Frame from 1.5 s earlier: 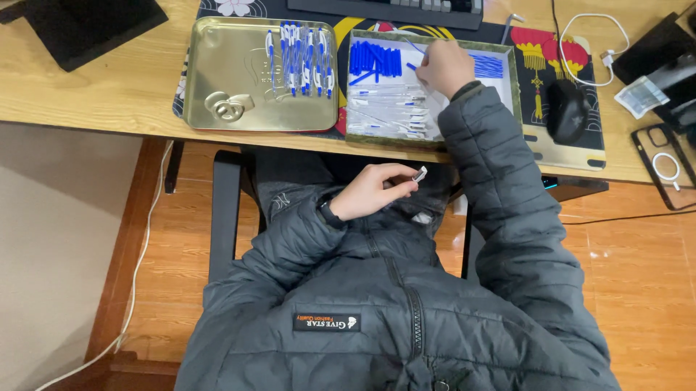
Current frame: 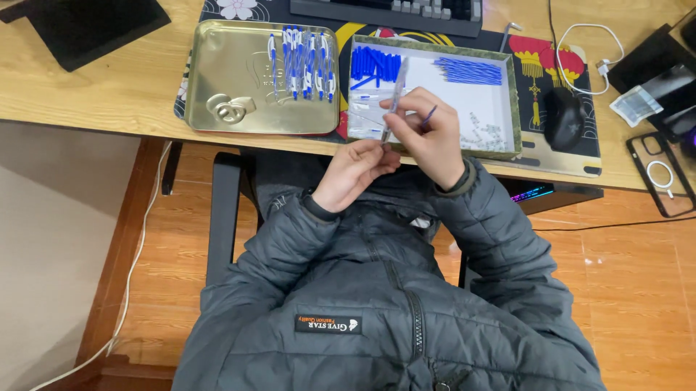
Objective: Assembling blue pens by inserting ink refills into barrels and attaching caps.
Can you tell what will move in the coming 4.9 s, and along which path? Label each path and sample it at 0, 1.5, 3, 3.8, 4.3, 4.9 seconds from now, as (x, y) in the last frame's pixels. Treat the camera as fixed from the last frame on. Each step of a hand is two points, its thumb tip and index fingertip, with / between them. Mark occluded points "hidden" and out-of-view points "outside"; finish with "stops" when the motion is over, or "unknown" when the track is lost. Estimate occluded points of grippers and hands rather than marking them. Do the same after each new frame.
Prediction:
clear pen barrel with white clip: (396, 98) (479, 77) (463, 54) (390, 106) (391, 105) (440, 81)
thin blue ink refill: (430, 114) (490, 97) hidden (408, 106) (406, 104) (478, 61)
left hand: (381, 151)/(387, 149) (393, 159)/(400, 155) (385, 152)/(399, 156) stops
right hand: (386, 114)/(384, 101) (474, 95)/(476, 113) (466, 69)/(479, 78) (409, 126)/(401, 102) (409, 123)/(407, 111) (445, 62)/(445, 70)

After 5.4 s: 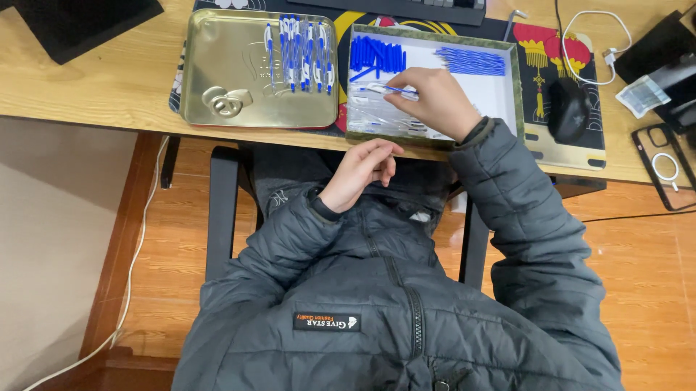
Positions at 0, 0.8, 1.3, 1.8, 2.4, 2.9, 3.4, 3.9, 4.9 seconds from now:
thin blue ink refill: (401, 90) (438, 108) (493, 160) (512, 159) (461, 138) (441, 164) (488, 135) (445, 150) (436, 168)
clear pen barrel with white clip: (270, 53) (270, 53) (265, 55) (269, 70) (393, 140) (397, 171) (395, 156) (386, 151) (388, 150)
left hand: (390, 147)/(403, 154) (308, 91)/(312, 83) (275, 74)/(273, 64) (266, 93)/(261, 87) (364, 145)/(371, 132) (393, 176)/(405, 164) (396, 159)/(402, 152) (399, 160)/(403, 153) (393, 143)/(394, 128)
right hand: (387, 98)/(388, 84) (420, 115)/(414, 110) (467, 154)/(453, 159) (480, 155)/(469, 154) (435, 143)/(431, 121) (408, 166)/(405, 160) (469, 132)/(442, 153) (431, 144)/(407, 153) (412, 149)/(398, 140)

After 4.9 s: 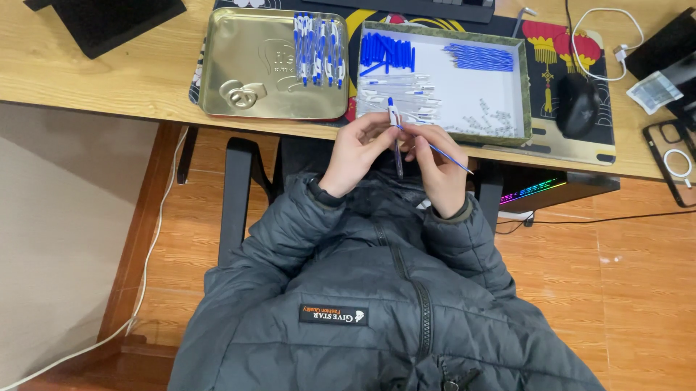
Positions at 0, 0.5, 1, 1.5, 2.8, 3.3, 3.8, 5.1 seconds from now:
thin blue ink refill: (442, 153) (425, 163) (441, 139) (454, 135) (467, 140) (477, 113) (393, 47) (419, 107)
clear pen barrel with white clip: (396, 137) (391, 125) (399, 136) (399, 142) (406, 152) (405, 148) (403, 150) (397, 100)
blue pen plunger cap: hidden hidden hidden hidden (425, 146) (445, 108) (385, 65) hidden
left hand: (401, 131)/(402, 117) (393, 125)/(391, 114) (404, 143)/(401, 129) (411, 149)/(405, 133) (411, 157)/(416, 149) (409, 153)/(415, 142) (410, 158)/(414, 149) (372, 109)/(383, 105)
right hand: (418, 135)/(406, 126) (404, 141)/(398, 124) (424, 135)/(412, 131) (444, 130)/(426, 123) (433, 138)/(432, 133) (462, 116)/(452, 112) (382, 55)/(381, 52) (384, 109)/(383, 99)

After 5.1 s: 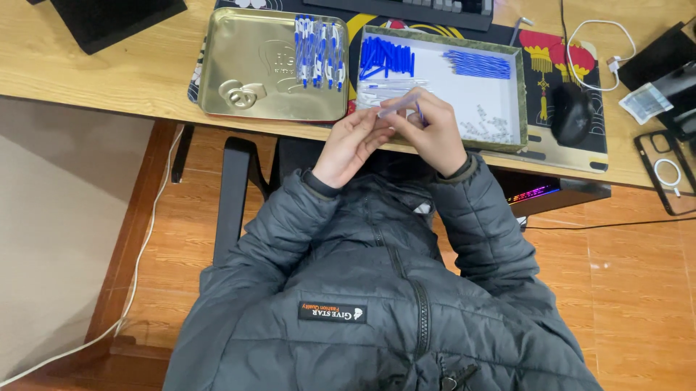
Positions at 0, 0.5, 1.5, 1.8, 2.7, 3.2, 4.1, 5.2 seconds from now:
thin blue ink refill: (420, 114) (544, 75) (495, 97) (450, 123) (419, 97) (407, 86) (443, 112) (460, 143)
clear pen barrel with white clip: (398, 106) (533, 39) (460, 92) (445, 103) (481, 40) (396, 92) hidden hidden
thin blue ink refill: hidden (406, 102) (411, 103) (413, 105) (470, 58) hidden hidden hidden
left hand: (372, 114)/(383, 110) (385, 128)/(395, 126) (386, 128)/(395, 128) (390, 132)/(403, 132) (395, 133)/(408, 146) (396, 134)/(408, 148) (296, 66)/(292, 53) (287, 83)/(282, 76)
right hand: (385, 115)/(385, 105) (496, 51)/(492, 55) (483, 111)/(490, 117) (425, 121)/(417, 104) (474, 63)/(497, 76) (412, 93)/(412, 82) (432, 112)/(422, 113) (442, 136)/(428, 140)

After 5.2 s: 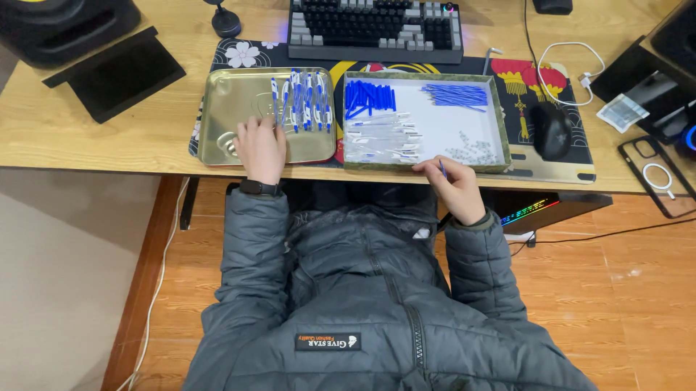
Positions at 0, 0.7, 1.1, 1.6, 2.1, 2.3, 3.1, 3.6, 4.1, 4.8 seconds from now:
thin blue ink refill: (443, 169) (446, 172) (437, 175) (437, 177) (442, 164) (440, 165) (422, 186) (409, 193) (427, 174) (438, 161)
clear pen barrel with white clip: (274, 103) (251, 116) (383, 161) (403, 189) (396, 176) (393, 172) (385, 172) (377, 163) (389, 178) (392, 188)
left hand: (279, 129)/(274, 123) (238, 123)/(230, 102) (354, 156)/(358, 143) (388, 196)/(398, 188) (394, 186)/(393, 173) (388, 176)/(391, 168) (384, 166)/(382, 154) (376, 162)/(371, 154) (394, 183)/(389, 168) (401, 193)/(394, 181)
right hand: (425, 165)/(413, 169) (431, 170)/(419, 174) (421, 170)/(413, 149) (419, 173)/(414, 174) (441, 155)/(419, 156) (435, 163)/(417, 166) (403, 175)/(396, 166) (392, 178)/(385, 167) (413, 172)/(402, 169) (424, 167)/(411, 153)

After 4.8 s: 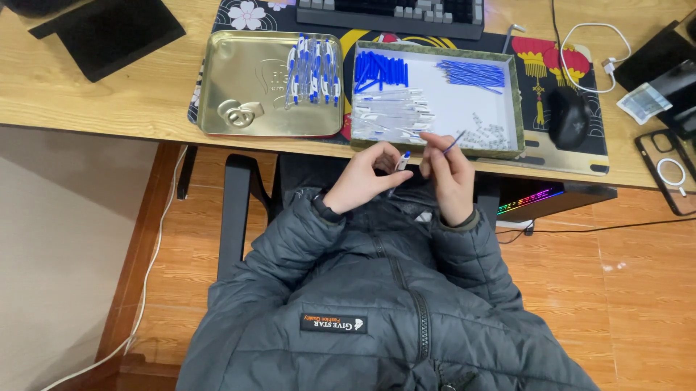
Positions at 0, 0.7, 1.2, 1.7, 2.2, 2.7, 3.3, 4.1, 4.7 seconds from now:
thin blue ink refill: (451, 144) (475, 174) (470, 111) (391, 63) (394, 51) (364, 57) (361, 52) (411, 32) (425, 139)
clear pen barrel with white clip: (399, 171) (407, 176) (410, 181) (407, 178) (407, 181) (407, 181) (406, 181) (397, 168) (402, 137)
blue pen plunger cap: hidden (430, 161) (424, 91) (382, 75) hidden hidden hidden hidden hidden
left hand: (409, 176)/(402, 163) (413, 183)/(411, 173) (413, 188)/(417, 177) (411, 187)/(414, 179) (409, 189)/(412, 182) (410, 190)/(412, 184) (408, 191)/(410, 182) (399, 175)/(405, 161) (368, 132)/(375, 129)
right hand: (435, 150)/(423, 134) (441, 153)/(429, 150) (423, 105)/(418, 99) (390, 69)/(385, 73) (390, 54)/(392, 54) (364, 65)/(381, 76) (365, 64)/(376, 69) (394, 35)/(378, 39) (390, 140)/(390, 128)

